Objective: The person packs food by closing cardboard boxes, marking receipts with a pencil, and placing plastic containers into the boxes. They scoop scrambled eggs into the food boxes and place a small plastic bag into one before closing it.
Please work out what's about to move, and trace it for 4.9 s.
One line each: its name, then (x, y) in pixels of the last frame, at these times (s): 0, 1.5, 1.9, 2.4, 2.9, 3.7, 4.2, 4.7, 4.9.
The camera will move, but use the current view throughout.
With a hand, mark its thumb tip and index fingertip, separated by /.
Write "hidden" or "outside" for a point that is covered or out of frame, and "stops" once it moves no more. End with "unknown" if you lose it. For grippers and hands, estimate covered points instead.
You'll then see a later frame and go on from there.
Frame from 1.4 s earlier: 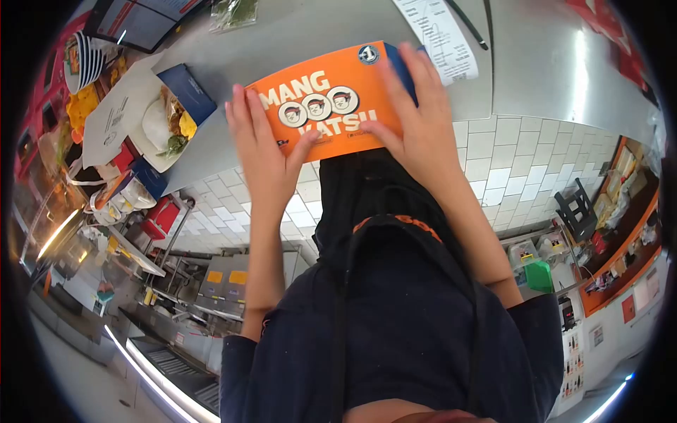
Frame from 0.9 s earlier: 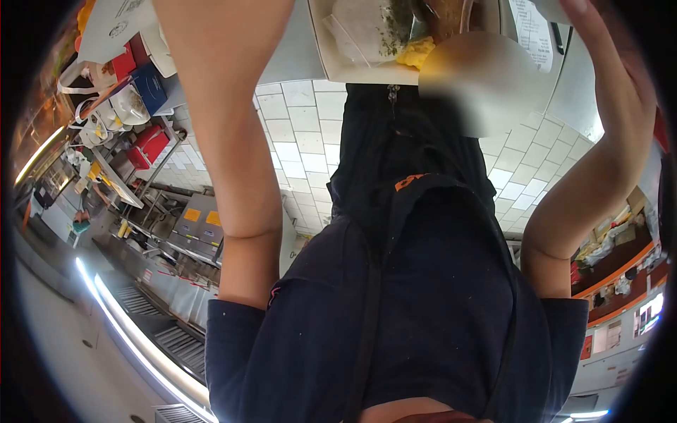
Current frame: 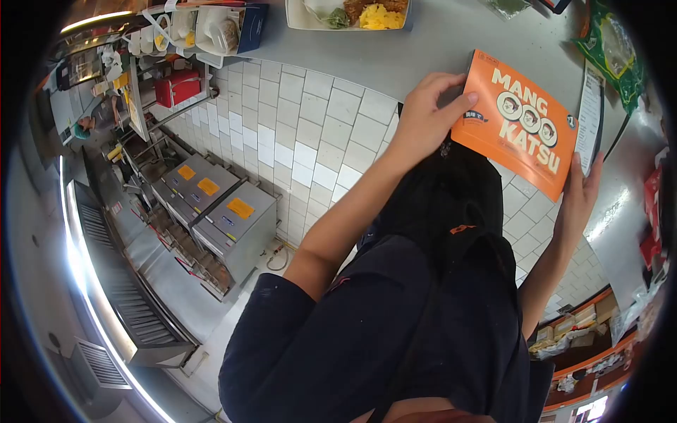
orange Mang Katsu box: (520, 122) (556, 69) stops
orange Mang Katsu box: (349, 13) outside (324, 35) (367, 42) (369, 39) (383, 25) (382, 46) (412, 40) (464, 20)
paper receipt: (589, 118) (589, 118) (589, 118) (589, 118) (589, 118) (589, 118) (589, 118) (592, 131) (613, 126)
left hand: (474, 94)/(467, 80) (277, 21)/(279, 14) (273, 16)/(262, 4) (346, 34)/(330, 1) (319, 4)/(332, 9) (354, 56)/(368, 27) (338, 45)/(341, 23) (332, 31)/(367, 20) (357, 2)/outside
right hand: (578, 154)/(589, 147) outside (438, 63)/(460, 64) (402, 55)/(458, 52) (441, 45)/(477, 54) (412, 62)/(394, 31) (416, 69)/(455, 56) (582, 150)/(577, 153) (589, 150)/(577, 140)

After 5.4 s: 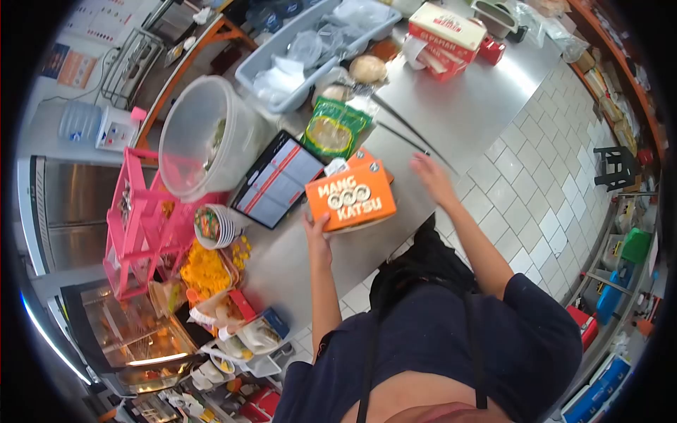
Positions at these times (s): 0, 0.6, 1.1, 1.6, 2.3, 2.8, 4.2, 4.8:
orange Mang Katsu box: (350, 198) (427, 92) (428, 76) stops
paper receipt: (336, 167) (396, 62) (408, 99) stops
orange Mang Katsu box: (263, 332) (263, 332) (263, 332) (262, 331) (265, 324) (287, 284) stops
paper receipt: (228, 331) (228, 331) (228, 331) (228, 331) (239, 322) (266, 285) (350, 226) (357, 227)
small clear plastic container: (266, 336) (266, 336) (266, 336) (266, 336) (270, 328) hidden (290, 279) (290, 279)
dark green pencil: (403, 139) (403, 139) (403, 139) (403, 139) (403, 139) (403, 139) (361, 231) (375, 219)
left hand: (322, 211)/(314, 207) (403, 86)/(396, 83) (417, 218)/(411, 211) (235, 341)/(230, 338) (244, 326)/(241, 320) (266, 286)/(269, 272) (369, 235)/(335, 221) (370, 235)/(335, 221)
right hand: (412, 161)/(415, 152) (448, 95)/(443, 99) (472, 132)/(476, 123) (299, 277)/(290, 263) (277, 307)/(285, 304) (290, 275)/(292, 259) (378, 220)/(366, 221) (397, 211)/(383, 211)

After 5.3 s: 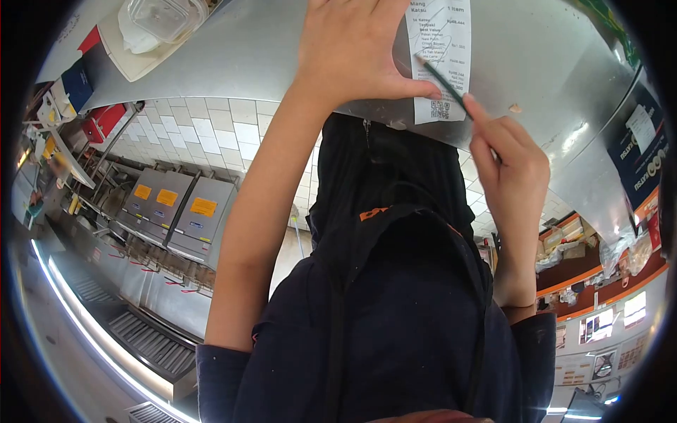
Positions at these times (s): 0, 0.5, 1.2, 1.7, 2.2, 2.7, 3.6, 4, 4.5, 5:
orange Mang Katsu box: (153, 32) (153, 32) (153, 32) (153, 32) (154, 4) (152, 13) outside (153, 1) (201, 9) (224, 20)
paper receipt: (439, 48) outside stops
small clear plastic container: (164, 15) (164, 15) (163, 41) (347, 33) (347, 33) (347, 33) (347, 33) (347, 33) (195, 40) (176, 35)
dark green pencil: (453, 93) (566, 71) stops
left hand: (428, 80)/outside (439, 106)/outside (171, 69)/(76, 46) unknown
right hand: (488, 136)/(481, 104) (547, 86)/(571, 47) (441, 126)/(452, 75) (428, 135)/(441, 89) unknown

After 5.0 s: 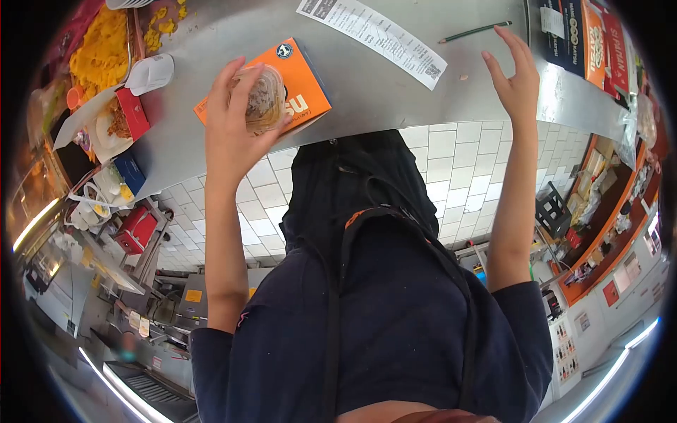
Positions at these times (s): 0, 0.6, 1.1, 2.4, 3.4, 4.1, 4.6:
orange Mang Katsu box: (264, 95) (264, 95) (261, 96) (526, 25) stops
paper receipt: (376, 35) (283, 93) (249, 76) (508, 14) stops
small clear plastic container: (257, 98) (218, 154) (270, 110) (545, 33) stops
dark green pencil: (475, 31) (475, 31) (475, 31) hidden (501, 93) (200, 82) (290, 134)
paper receipt: (150, 74) (150, 74) (150, 74) (150, 74) (150, 74) (202, 63) (273, 126)
left hand: (289, 115)/(262, 65) (251, 140)/(169, 154) (259, 113)/(194, 110) (291, 46)/(275, 36) (520, 9)/outside (178, 73)/(167, 70) (98, 111)/(98, 97)
right hand: (489, 46)/(494, 23) (307, 129)/(309, 127) (469, 41)/(487, 22) (570, 108)/(569, 96) (495, 92)/(492, 84) (188, 106)/(195, 84) (280, 135)/(285, 130)

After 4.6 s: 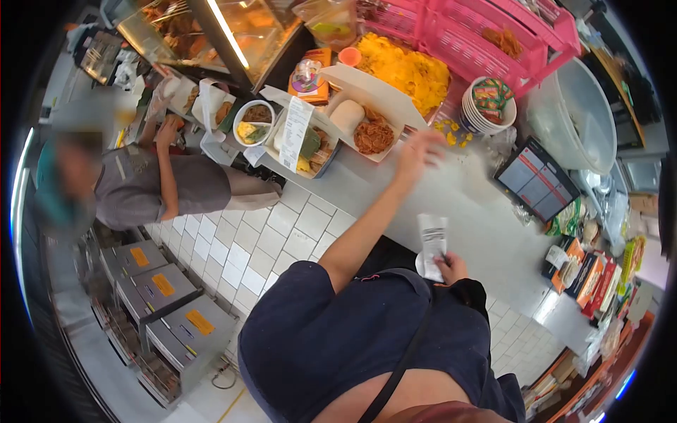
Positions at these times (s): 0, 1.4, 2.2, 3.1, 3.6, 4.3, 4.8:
dark green pencil: (444, 259) (500, 296) (539, 272) (520, 295) (517, 289) (526, 245) (526, 245)
white and red chicken box: (365, 127) (365, 127) (365, 127) (365, 127) (365, 127) (464, 197) (452, 208)
paper receipt: (432, 246) (504, 275) (514, 264) (513, 267) (514, 255) (528, 265) (528, 265)
left hand: (437, 143)/(441, 135) (518, 259)/(521, 251) (508, 272)/(515, 248) (505, 271)/(515, 248) (506, 274)/(514, 250) (477, 204)/(475, 184) (462, 175)/(454, 179)
right hand: (436, 255)/(436, 254) (497, 291)/(491, 290) (551, 283)/(541, 270) (512, 285)/(508, 284) (511, 277)/(508, 272) (497, 214)/(506, 199) (516, 209)/(529, 212)

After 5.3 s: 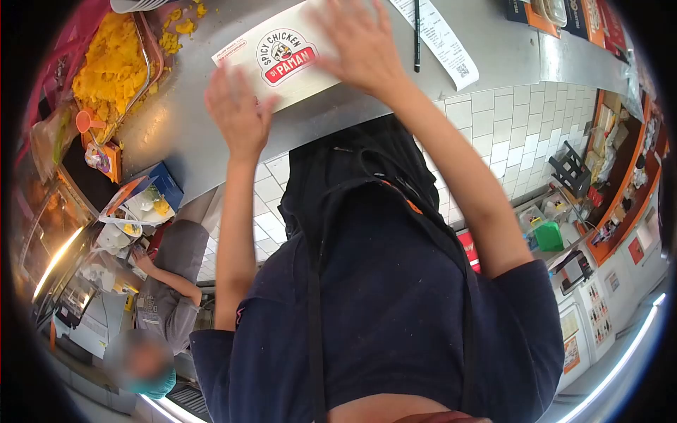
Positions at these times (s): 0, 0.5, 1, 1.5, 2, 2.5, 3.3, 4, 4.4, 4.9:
dark green pencil: (417, 34) (417, 34) (432, 7) (478, 72) (521, 63) (535, 62) (437, 68) (173, 218) (219, 182) (328, 114)
white and red chicken box: (286, 58) (284, 59) (320, 38) (440, 31) (469, 22) outside outside stops
paper receipt: (439, 37) (439, 37) (411, 3) (454, 6) outside (491, 64) (490, 36) stops
orange Mang Katsu box: (148, 198) (148, 198) (148, 198) (148, 198) (148, 198) (148, 198) (148, 198) (136, 221) (138, 161) (122, 157)
paper receipt: (118, 209) (118, 209) (118, 209) (118, 209) (118, 209) (118, 209) (118, 209) (139, 247) (159, 178) (234, 103)
left hand: (250, 81)/(221, 64) (290, 98)/(279, 65) (302, 74)/(309, 38) (403, 17)/(468, 33) (478, 77)/(463, 12) (477, 40)/outside (289, 105)/(246, 109) (137, 253)/(132, 244) (161, 185)/(162, 173) (161, 59)/(163, 38)
right hand: (310, 54)/(311, 5) (317, 81)/(300, 52) (431, 25)/(443, 25) (477, 66)/(471, 63) (516, 77)/(499, 71) (532, 58)/(519, 57) (439, 70)/(432, 66) (174, 206)/(169, 198) (172, 172)/(155, 152) (304, 144)/(327, 143)

